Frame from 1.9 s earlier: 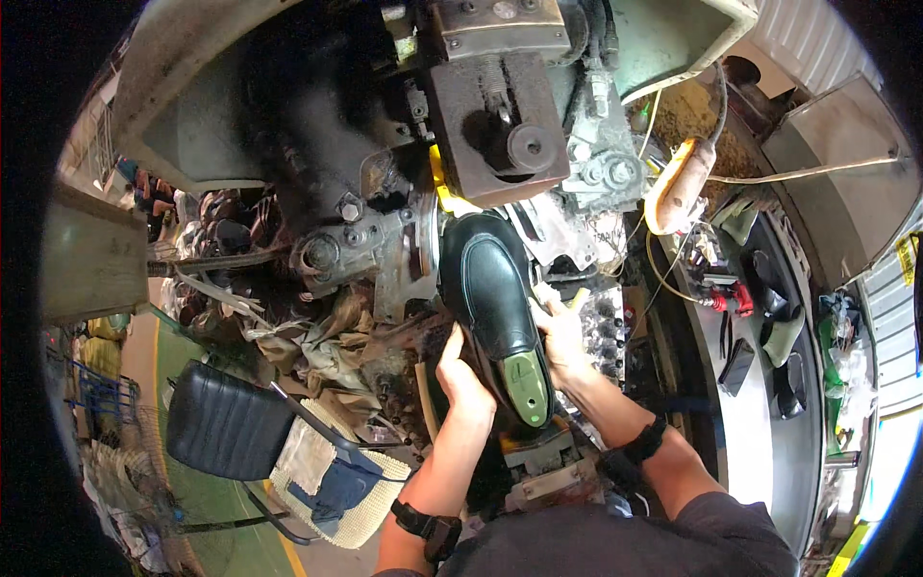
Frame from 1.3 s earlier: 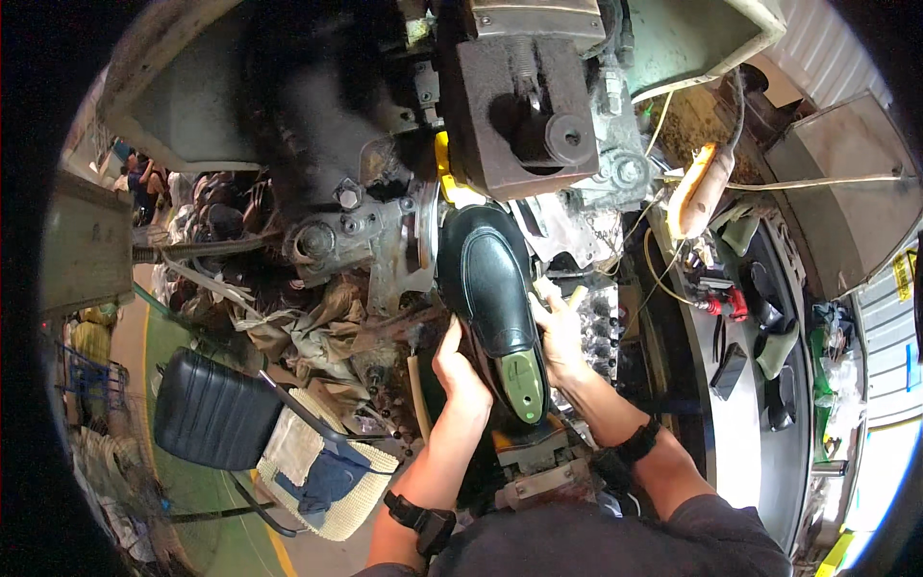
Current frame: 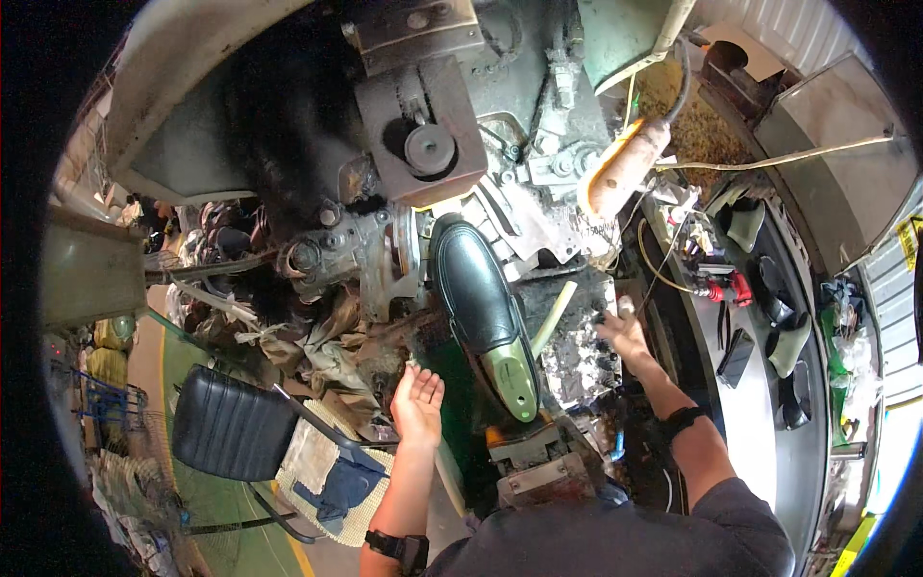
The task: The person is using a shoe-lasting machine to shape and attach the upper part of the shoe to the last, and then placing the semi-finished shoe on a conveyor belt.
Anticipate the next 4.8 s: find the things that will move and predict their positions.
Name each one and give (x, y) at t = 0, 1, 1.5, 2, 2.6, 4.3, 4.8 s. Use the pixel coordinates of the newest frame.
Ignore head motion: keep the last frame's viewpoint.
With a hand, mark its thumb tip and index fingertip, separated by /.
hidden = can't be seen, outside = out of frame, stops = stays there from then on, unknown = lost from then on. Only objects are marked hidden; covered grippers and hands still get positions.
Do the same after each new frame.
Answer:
left hand: (402, 372)/(414, 371) (384, 411)/(395, 408) (441, 316)/(469, 299) (437, 324)/(450, 307) (529, 348)/(457, 315) unknown
right hand: (597, 324)/(616, 301) (621, 357)/(635, 337) (520, 299)/(497, 296) (518, 312)/(514, 299) (573, 362)/(577, 348) unknown

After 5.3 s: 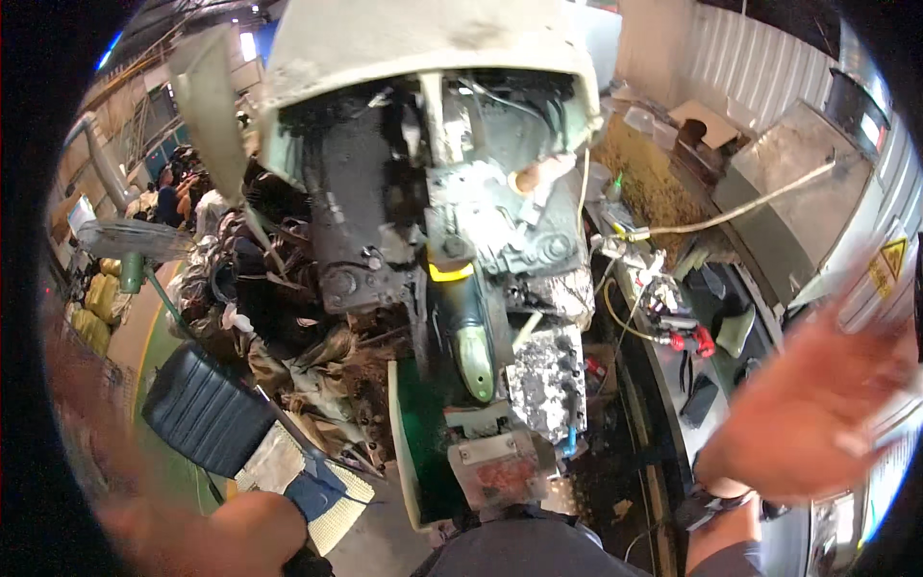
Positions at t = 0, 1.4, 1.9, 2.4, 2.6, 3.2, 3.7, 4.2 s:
black loafer on green last: (464, 332) (532, 458) (672, 485) outside outside outside outside hidden
black leather shoe upper: (780, 504) (780, 504) (780, 504) (780, 504) (780, 504) (770, 522) (719, 560) (731, 574)
green shoe last: (775, 461) (775, 461) (775, 461) (775, 461) (775, 461) (775, 461) (777, 475) (748, 524)

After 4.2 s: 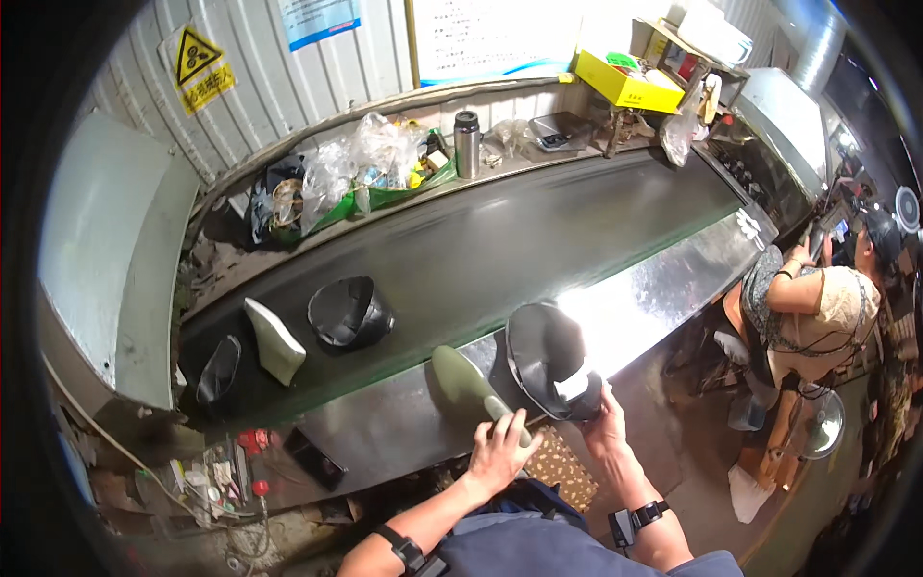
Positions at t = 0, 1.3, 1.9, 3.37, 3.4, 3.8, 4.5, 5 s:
black leather shoe upper: (552, 361) (477, 413) (391, 543) outside outside outside outside outside
green shoe last: (473, 389) (518, 444) (475, 563) outside outside outside outside outside
left hand: (529, 454)/(535, 441) (450, 377)/(432, 386) (320, 542)/(324, 546) outside outside outside outside outside
right hand: (603, 388)/(588, 383) (531, 477)/(529, 421) (405, 531)/(384, 512) outside outside outside outside outside

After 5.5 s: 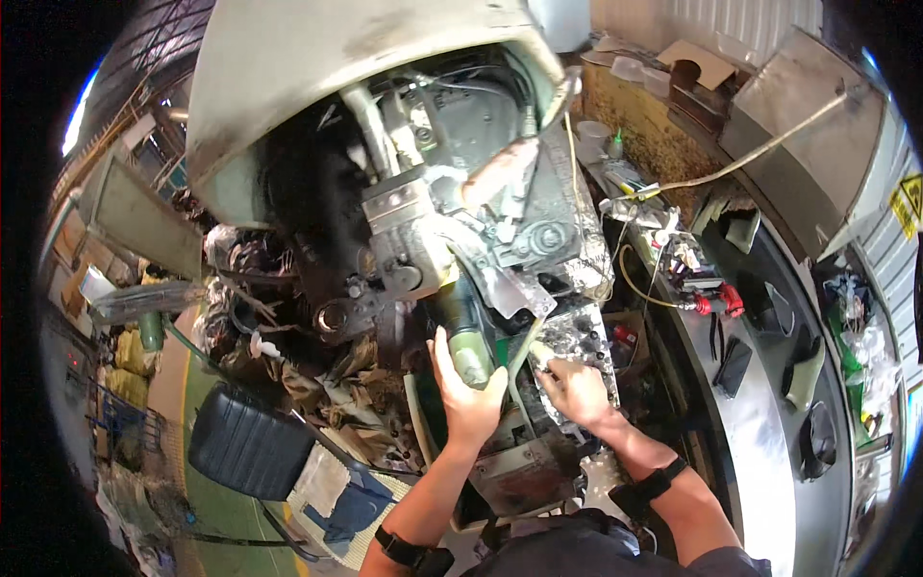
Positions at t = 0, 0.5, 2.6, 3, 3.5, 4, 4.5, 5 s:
black leather shoe upper: (456, 307) (460, 313) hidden hidden hidden hidden hidden (433, 259)
green shoe last: (470, 356) (462, 360) hidden hidden hidden hidden (543, 339) (458, 311)
black leather shoe upper: (818, 440) (818, 440) (793, 519) (788, 496) (785, 483) (766, 494) (762, 475) (588, 398)
green shoe last: (805, 375) (805, 375) (777, 476) (757, 495) (738, 517) (710, 530) (706, 538) (611, 485)
left hand: (497, 370)/(441, 329) (490, 380)/(440, 330) (736, 531)/(745, 534) (784, 457)/(775, 460) (780, 438)/(772, 438) (767, 471)/(760, 451) (773, 439)/(760, 432) (503, 304)/(443, 287)
right hand: (544, 375)/(549, 369) (708, 451)/(711, 439) (755, 568)/(756, 555) (713, 548)/(723, 542) (737, 524)/(762, 532) (701, 539)/(732, 531) (754, 491)/(749, 481) (635, 412)/(638, 381)

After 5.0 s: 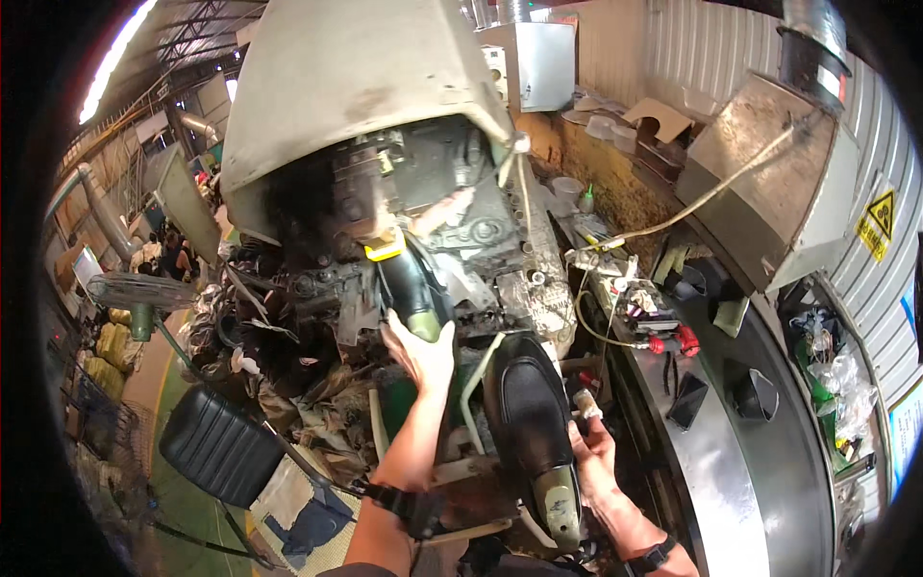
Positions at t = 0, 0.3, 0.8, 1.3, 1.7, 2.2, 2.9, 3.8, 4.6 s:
black leather shoe upper: (408, 284) (383, 289) hidden hidden hidden hidden hidden hidden hidden
green shoe last: (421, 325) (392, 347) hidden hidden hidden hidden hidden hidden hidden
black leather shoe upper: (526, 407) (456, 358) (415, 316) (416, 311) (421, 318) (427, 331) (435, 323) (424, 325) (424, 325)
green shoe last: (557, 502) (483, 454) (443, 383) (434, 372) (437, 378) (440, 386) (444, 382) (434, 375) (434, 375)
left hand: (463, 327)/(413, 308) (416, 365)/(389, 329) (400, 368)/(415, 370) (402, 357)/(412, 361) (407, 355)/(418, 362) (403, 353)/(418, 359) (396, 493)/(398, 495) (413, 453)/(415, 445) (399, 466)/(423, 465)
right hand: (573, 426)/(580, 402) (512, 386)/(521, 369) (469, 352)/(476, 343) (460, 337)/(476, 332) (463, 339)/(480, 326) (468, 339)/(486, 330) (470, 348)/(474, 342) (502, 415)/(515, 409) (500, 405)/(507, 407)

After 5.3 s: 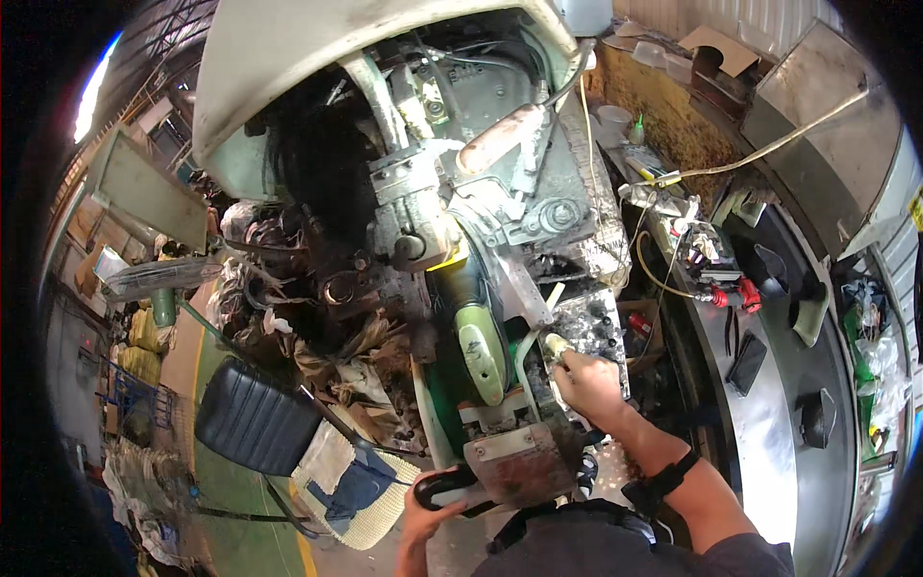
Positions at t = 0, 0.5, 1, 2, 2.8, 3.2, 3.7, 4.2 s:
black leather shoe upper: (448, 489) (383, 480) (572, 435) (721, 457) outside hidden hidden hidden
green shoe last: hidden (440, 436) (635, 445) (684, 523) hidden hidden hidden hidden
black leather shoe upper: (464, 286) (464, 286) (464, 286) hidden (435, 261) (712, 406) (760, 506) outside
green shoe last: (482, 351) (482, 351) (482, 351) (482, 351) (441, 314) (686, 417) (760, 511) hidden
left hand: (462, 502)/(444, 475) (273, 488)/(281, 429) (534, 452)/(556, 333) (782, 406)/(777, 417) (474, 329)/(421, 311) (675, 442)/(674, 413) (719, 465)/(717, 472) (696, 445)/(689, 442)
right hand: (560, 368)/(566, 366) (573, 425)/(563, 411) (683, 502)/(615, 474) (752, 547)/(754, 516) outside (783, 493)/(801, 470) (820, 514)/(828, 498) outside

